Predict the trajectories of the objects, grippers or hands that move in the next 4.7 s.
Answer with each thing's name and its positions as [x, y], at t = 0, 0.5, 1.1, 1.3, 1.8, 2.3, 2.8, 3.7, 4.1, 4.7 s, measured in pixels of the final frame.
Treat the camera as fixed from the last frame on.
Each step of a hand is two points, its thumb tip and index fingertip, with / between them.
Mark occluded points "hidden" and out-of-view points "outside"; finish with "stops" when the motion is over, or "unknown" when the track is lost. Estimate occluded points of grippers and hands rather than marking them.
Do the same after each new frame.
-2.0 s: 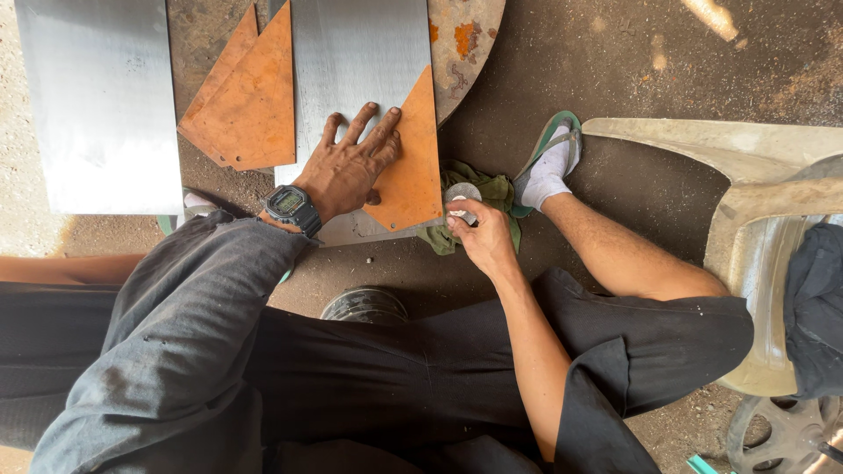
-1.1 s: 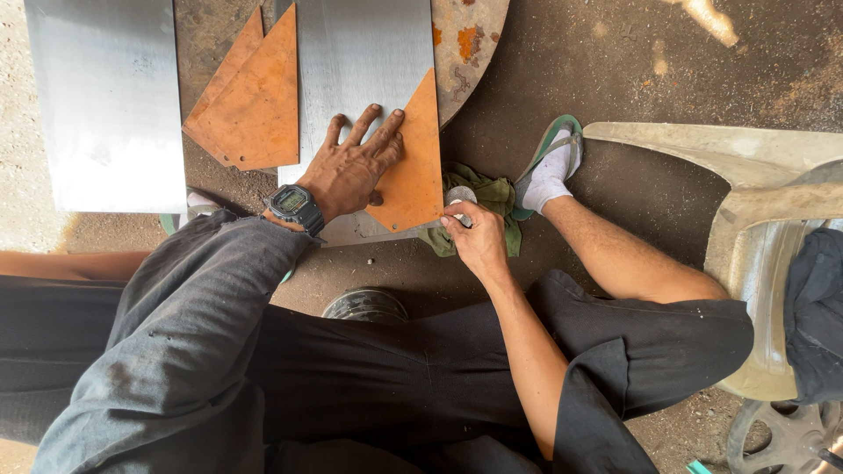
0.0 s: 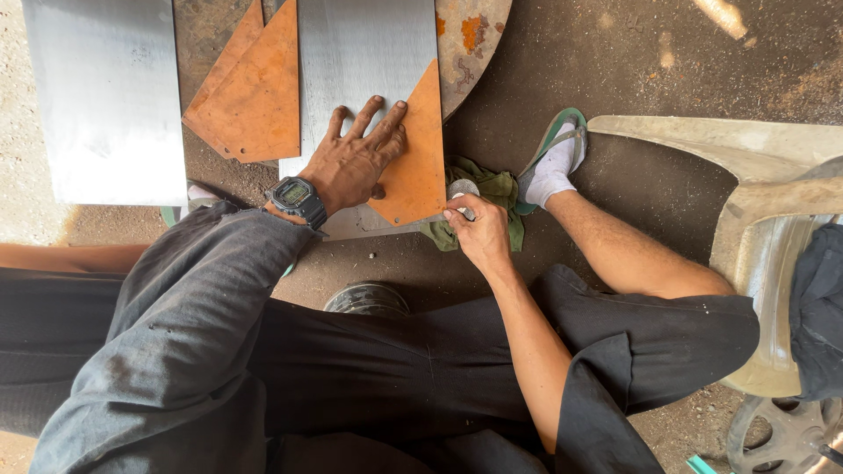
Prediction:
small round grinding disc: [462, 199] [437, 214] [403, 234] [402, 233] [400, 233] [467, 208] [403, 236] [451, 220] [365, 215] [380, 226]
left hand: [380, 200]/[404, 141] [373, 189]/[419, 152] [372, 195]/[413, 153] [372, 195]/[413, 153] [370, 193]/[414, 152] [375, 191]/[416, 155] [375, 190]/[415, 152] [369, 182]/[417, 151] [378, 179]/[422, 153] [379, 180]/[415, 157]
right hand: [448, 212]/[448, 208] [445, 221]/[454, 220] [426, 235]/[416, 227] [426, 233]/[415, 225] [426, 231]/[415, 225] [496, 211]/[485, 210] [428, 237]/[415, 224] [473, 226]/[469, 217] [376, 229]/[378, 230] [367, 218]/[369, 212]

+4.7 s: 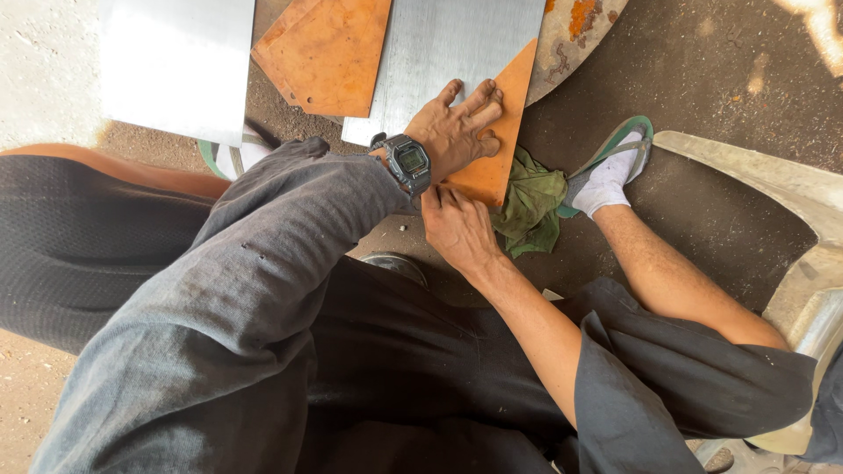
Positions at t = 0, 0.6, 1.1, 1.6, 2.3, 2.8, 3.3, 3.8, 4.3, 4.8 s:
orange five-sided template plate: [493, 149] [489, 155] [489, 154] [488, 157] [447, 165] [448, 162] [449, 162] [450, 148] [460, 138] [452, 164]
small round grinding disc: [441, 209] [450, 221] [441, 216] [431, 211] [408, 134] [406, 150] hidden hidden hidden [415, 146]
left hand: [446, 161]/[490, 145] [436, 166]/[491, 144] [458, 157]/[483, 145] [460, 159]/[489, 149] [440, 196]/[483, 150] [441, 192]/[481, 170] [447, 207]/[470, 179] [422, 176]/[474, 147] [421, 168]/[459, 152] [449, 196]/[475, 168]
right hand: [430, 198]/[433, 193] [464, 241]/[465, 245] [434, 213]/[433, 201] [449, 232]/[446, 228] [436, 128]/[425, 119] [431, 131]/[413, 139] [419, 142]/[420, 139] [477, 95]/[476, 96] [570, 14]/[564, 17] [437, 133]/[428, 130]

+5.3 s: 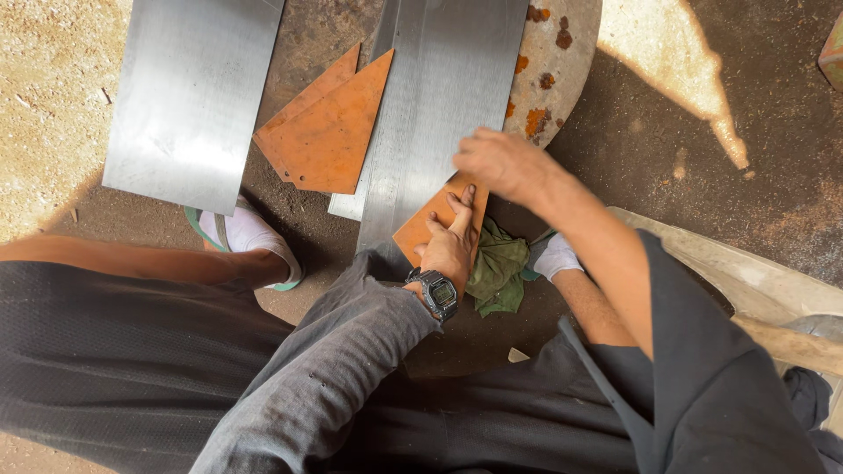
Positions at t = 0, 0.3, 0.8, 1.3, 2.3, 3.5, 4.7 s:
orange five-sided template plate: [441, 221] [448, 209] [479, 254] [479, 254] [459, 258] [446, 173] [453, 177]
small round grinding disc: [483, 144] [531, 98] [560, 228] [543, 233] hidden [539, 174] [525, 157]
long narrow steel sheet: [464, 113] [464, 113] [464, 113] [464, 113] [463, 139] [470, 173] [470, 173]
left hand: [410, 242]/[462, 211] [413, 241]/[452, 219] [519, 357]/[492, 320] [509, 318]/[500, 311] [404, 261]/[403, 246] [406, 199]/[406, 172] [413, 233]/[420, 179]
right hand: [473, 167]/[469, 169] [571, 107]/[554, 101] [576, 242]/[547, 210] [558, 249]/[536, 238] [464, 281]/[465, 277] [529, 199]/[518, 181] [472, 201]/[500, 157]

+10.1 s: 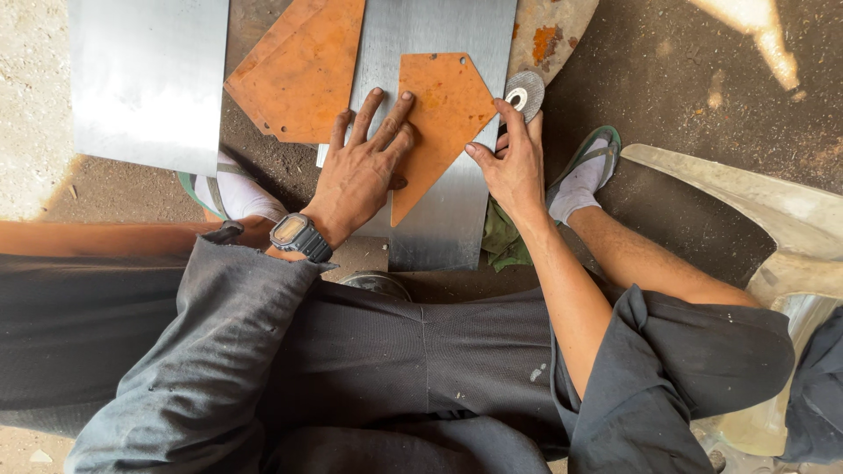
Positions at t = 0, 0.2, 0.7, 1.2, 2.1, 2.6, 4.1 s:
small round grinding disc: [522, 97] [523, 94] [525, 92] [526, 92] [527, 91] [527, 93] [461, 58]
left hand: [399, 185]/[409, 133] [397, 183]/[418, 137] [402, 183]/[420, 135] [400, 184]/[419, 137] [401, 186]/[421, 138] [401, 186]/[419, 138] [402, 166]/[420, 137]
right hand: [466, 150]/[493, 100] [466, 148]/[497, 98] [473, 144]/[497, 103] [473, 142]/[498, 101] [473, 141]/[499, 99] [474, 143]/[499, 101] [462, 61]/[474, 49]

